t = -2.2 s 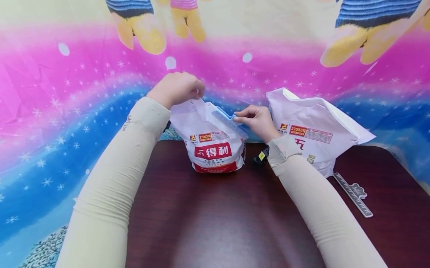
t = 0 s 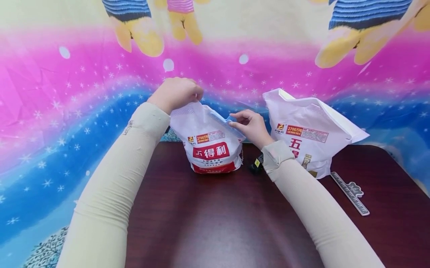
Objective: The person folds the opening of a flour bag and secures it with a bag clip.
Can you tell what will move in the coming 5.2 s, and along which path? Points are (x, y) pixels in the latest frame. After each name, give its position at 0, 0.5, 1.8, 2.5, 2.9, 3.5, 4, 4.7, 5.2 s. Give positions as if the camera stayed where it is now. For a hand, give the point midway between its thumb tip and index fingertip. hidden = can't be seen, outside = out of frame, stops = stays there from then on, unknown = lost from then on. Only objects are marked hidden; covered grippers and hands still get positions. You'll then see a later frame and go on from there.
white flour bag with red label: (208, 139) (207, 139) (203, 139) (201, 140) (191, 135) stops
white flour bag with gold base: (304, 136) (304, 136) (304, 136) (304, 136) (304, 136) (304, 136) (304, 136) (304, 136) (292, 143)
left hand: (200, 100) (200, 101) (199, 101) (204, 102) (214, 101) (240, 106) (254, 105) (275, 100) (283, 97)
right hand: (232, 120) (232, 120) (236, 124) (246, 132) (251, 136) (271, 138) (287, 134) (327, 117) (354, 111)

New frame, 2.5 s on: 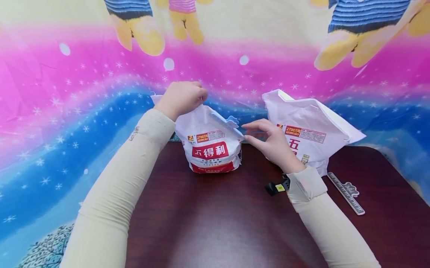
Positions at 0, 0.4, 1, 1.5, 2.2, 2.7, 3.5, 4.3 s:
left hand: (205, 102) (215, 101) (241, 106) (255, 106) (275, 100) (283, 98) (298, 93) (314, 98)
right hand: (246, 132) (252, 136) (271, 138) (288, 134) (327, 118) (353, 112) (359, 122) (341, 129)

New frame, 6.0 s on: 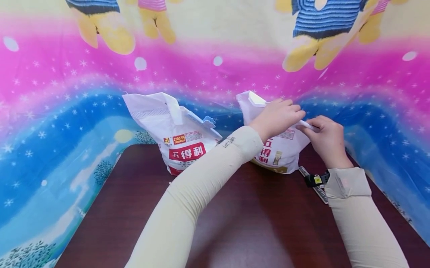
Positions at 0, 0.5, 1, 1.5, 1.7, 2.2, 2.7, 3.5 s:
left hand: (301, 120) (296, 116) (292, 113) (291, 110) (289, 109) (293, 107) (291, 107) (289, 108)
right hand: (303, 125) (303, 125) (305, 126) (309, 129) (313, 130) (316, 132) (320, 134) (328, 149)

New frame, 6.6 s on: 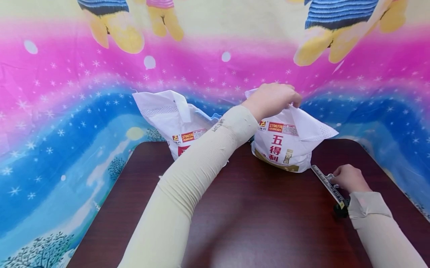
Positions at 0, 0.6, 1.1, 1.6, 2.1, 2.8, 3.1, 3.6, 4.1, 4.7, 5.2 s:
black and grey bag clip: hidden (329, 184) (327, 184) (327, 184) (328, 184) (334, 182) (332, 174) (336, 169) (341, 159) (347, 144) (350, 135)

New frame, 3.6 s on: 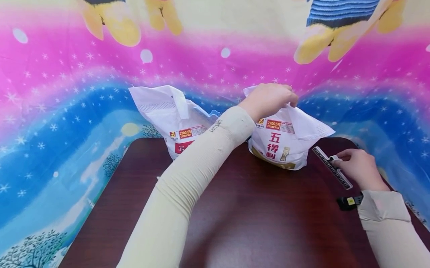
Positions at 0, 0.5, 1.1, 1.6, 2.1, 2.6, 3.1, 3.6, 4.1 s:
black and grey bag clip: (333, 167) (338, 158) (344, 143) (348, 134) (351, 132) (352, 128) (353, 125) (352, 121) (354, 119)
right hand: (339, 160) (345, 150) (354, 139) (360, 133) (365, 130) (366, 125) (368, 123) (369, 118) (371, 114)

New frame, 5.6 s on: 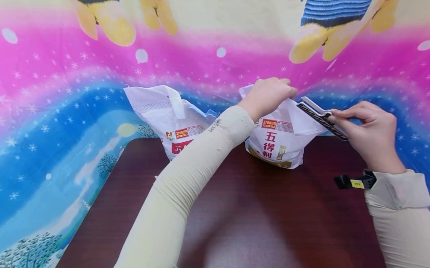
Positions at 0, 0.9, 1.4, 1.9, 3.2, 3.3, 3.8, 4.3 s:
black and grey bag clip: (322, 118) (312, 118) (310, 118) stops
right hand: (336, 113) (325, 115) (321, 114) (318, 113) (319, 116) stops

